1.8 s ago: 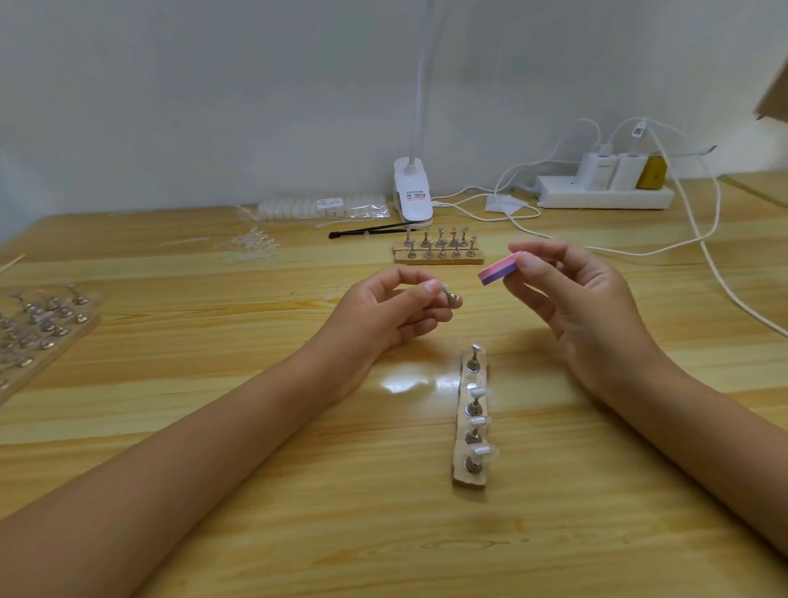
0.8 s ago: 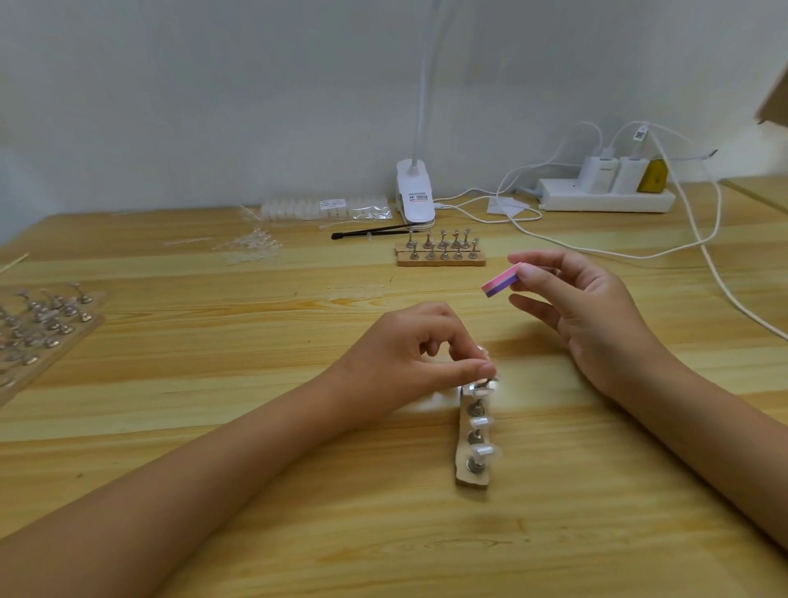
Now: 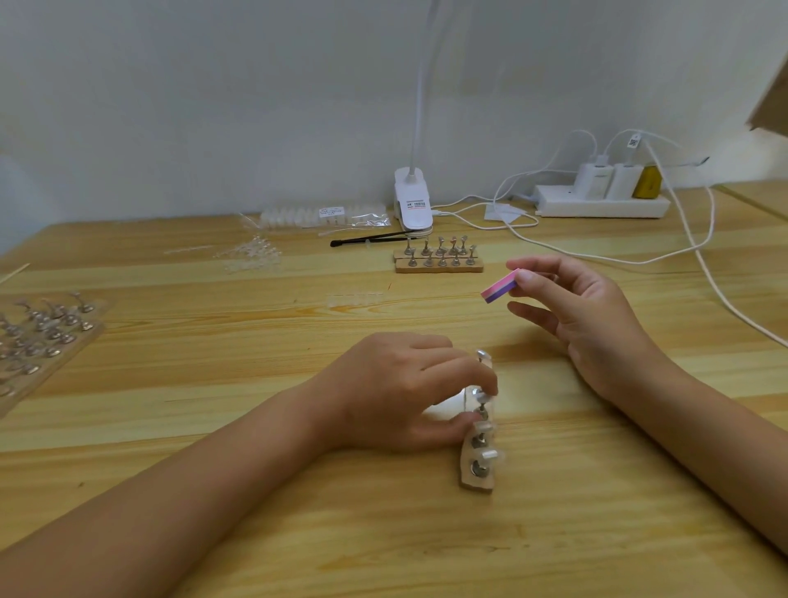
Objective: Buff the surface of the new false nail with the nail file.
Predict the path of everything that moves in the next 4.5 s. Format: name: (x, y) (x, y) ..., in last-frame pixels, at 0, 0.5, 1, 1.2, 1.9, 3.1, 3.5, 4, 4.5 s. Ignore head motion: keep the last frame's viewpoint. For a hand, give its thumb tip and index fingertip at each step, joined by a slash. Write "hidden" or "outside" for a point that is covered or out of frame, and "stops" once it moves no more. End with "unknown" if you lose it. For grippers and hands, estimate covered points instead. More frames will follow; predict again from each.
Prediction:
pink and purple nail buffer: (500, 287) (498, 288) (490, 295) (486, 298) (472, 310) (469, 312) (475, 306) (463, 318) (462, 330)
false nail on metal stand: (480, 406) (469, 355) (440, 300) (445, 305) (456, 308) stops
left hand: (478, 400)/(481, 380) (470, 340)/(476, 338) (453, 310)/(458, 289) (451, 300)/(460, 294) (456, 315)/(471, 297) (450, 303)/(471, 295) stops
right hand: (518, 275)/(510, 263) (517, 275)/(508, 264) (513, 284)/(491, 272) (508, 288)/(485, 276) (485, 308)/(468, 280) (480, 311)/(474, 289) (485, 304)/(481, 283) (474, 315)/(470, 295) (475, 323)/(464, 303)

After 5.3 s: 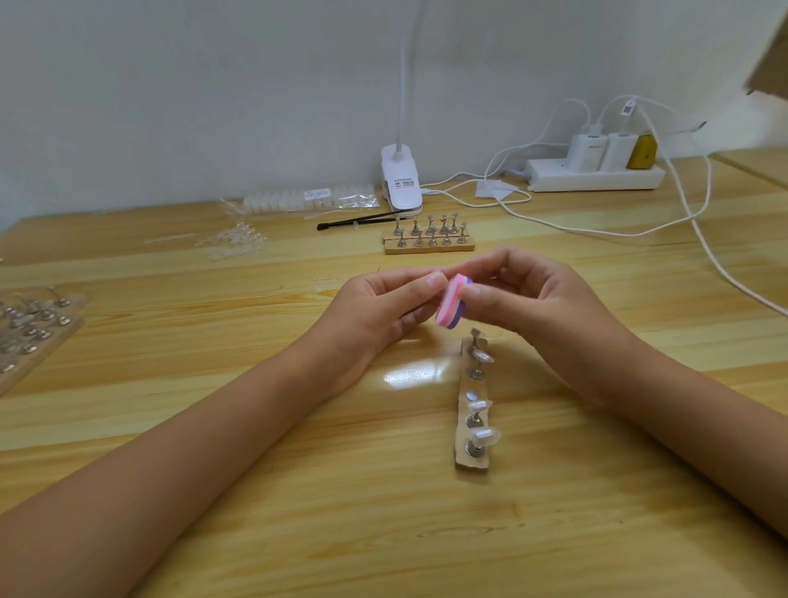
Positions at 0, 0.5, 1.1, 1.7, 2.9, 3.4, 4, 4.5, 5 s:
pink and purple nail buffer: (453, 301) (461, 279) (467, 274) (456, 294) (453, 296) (448, 306) (445, 315) (466, 283) (464, 283)
left hand: (437, 281)/(456, 276) (435, 281)/(454, 271) (438, 284)/(446, 274) (438, 287)/(449, 278) (436, 278)/(460, 276) (439, 286)/(436, 285) (436, 283)/(430, 283) (439, 285)/(432, 286) (441, 290)/(432, 290)
right hand: (464, 293)/(452, 275) (478, 275)/(469, 260) (472, 275)/(475, 253) (470, 285)/(461, 266) (467, 290)/(452, 271) (465, 296)/(455, 281) (458, 307)/(447, 292) (477, 279)/(474, 263) (478, 275)/(463, 259)

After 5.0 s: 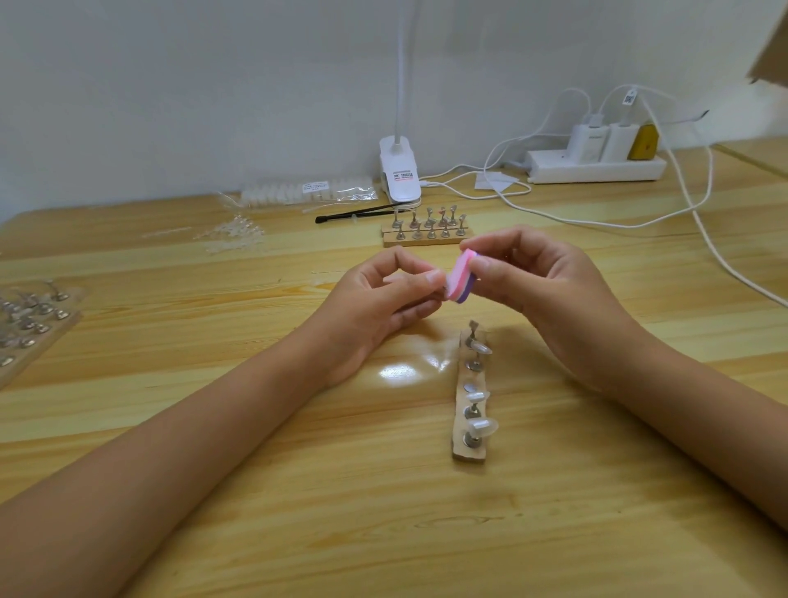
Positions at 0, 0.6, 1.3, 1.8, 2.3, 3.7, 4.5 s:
pink and purple nail buffer: (462, 275) (461, 284) (478, 253) (456, 299) (461, 271) (498, 256) (491, 264)
false nail on metal stand: (441, 286) (441, 288) (444, 277) (444, 278) (440, 281) (473, 379) (473, 379)
left hand: (438, 282)/(430, 282) (442, 284)/(437, 285) (437, 276)/(438, 274) (435, 276)/(430, 278) (438, 274)/(429, 276) (483, 337)/(467, 348) (482, 402)/(484, 390)
right hand: (476, 267)/(462, 251) (474, 271)/(457, 255) (503, 242)/(497, 232) (471, 288)/(458, 271) (481, 262)/(473, 248) (511, 248)/(506, 238) (501, 256)/(497, 245)

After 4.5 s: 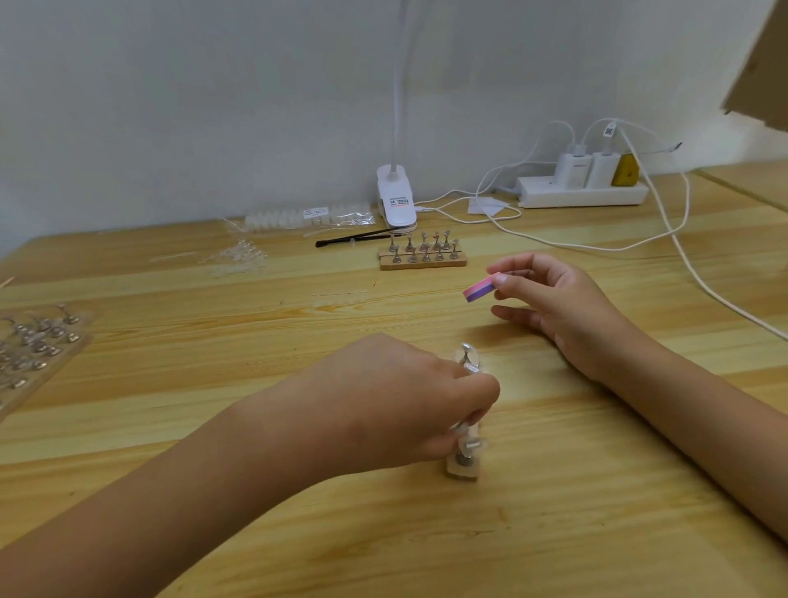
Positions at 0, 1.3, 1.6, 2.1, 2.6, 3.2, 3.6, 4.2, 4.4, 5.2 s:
pink and purple nail buffer: (481, 287) (464, 303) (467, 295) (455, 349) (451, 343) (451, 336) (455, 313) (449, 309) (451, 305) (457, 297)
false nail on metal stand: (463, 427) (413, 309) (413, 309) (433, 320) (437, 308) (435, 299) (437, 306) (435, 304) stops
left hand: (472, 419)/(474, 408) (412, 289)/(416, 279) (411, 289)/(423, 291) (430, 300)/(420, 271) (444, 315)/(449, 303) (440, 307)/(443, 304) (443, 314)/(442, 313) (439, 301)/(443, 309) stops
right hand: (490, 279)/(487, 269) (480, 292)/(455, 285) (485, 285)/(457, 278) (464, 330)/(424, 298) (465, 327)/(425, 301) (460, 322)/(431, 274) (465, 303)/(454, 285) (467, 299)/(449, 281) (469, 294)/(447, 274) (470, 295)/(448, 271)

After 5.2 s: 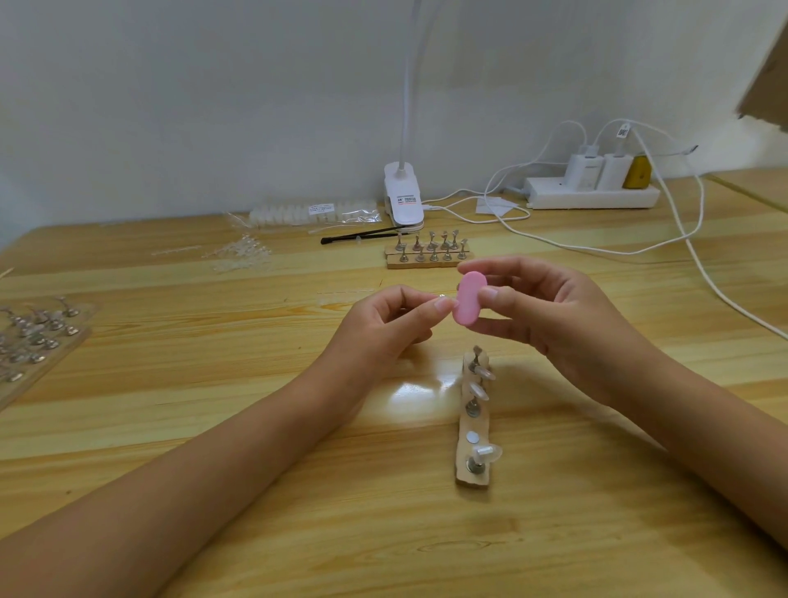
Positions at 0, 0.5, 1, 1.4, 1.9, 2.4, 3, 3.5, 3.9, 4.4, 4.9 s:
pink and purple nail buffer: (469, 298) (462, 307) (462, 305) (461, 326) (458, 322) (462, 324) (462, 314) (460, 314) (467, 291) (463, 320) (466, 308)
right hand: (483, 296)/(460, 271) (477, 308)/(457, 281) (477, 305)/(454, 280) (472, 318)/(446, 296) (470, 316)/(451, 289) (472, 318)/(452, 297) (474, 310)/(458, 285) (473, 311)/(461, 288) (469, 301)/(467, 261) (461, 330)/(453, 284) (471, 314)/(452, 282)

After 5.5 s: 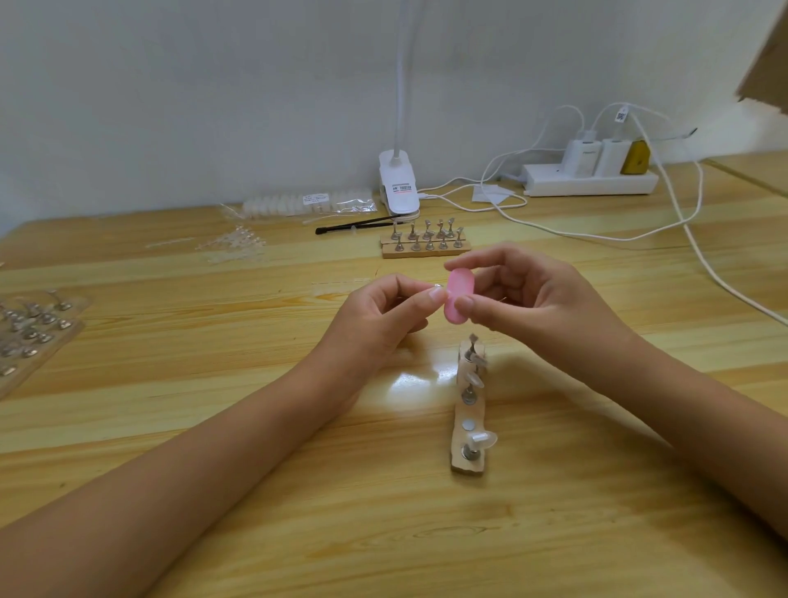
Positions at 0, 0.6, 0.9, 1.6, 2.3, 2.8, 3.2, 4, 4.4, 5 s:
right hand: (460, 307)/(446, 270) (455, 317)/(451, 280) (456, 315)/(457, 284) (460, 302)/(458, 271) (459, 303)/(460, 274) (454, 309)/(450, 272) (462, 300)/(448, 274) (465, 294)/(446, 267) (463, 298)/(455, 277) (466, 294)/(460, 275)

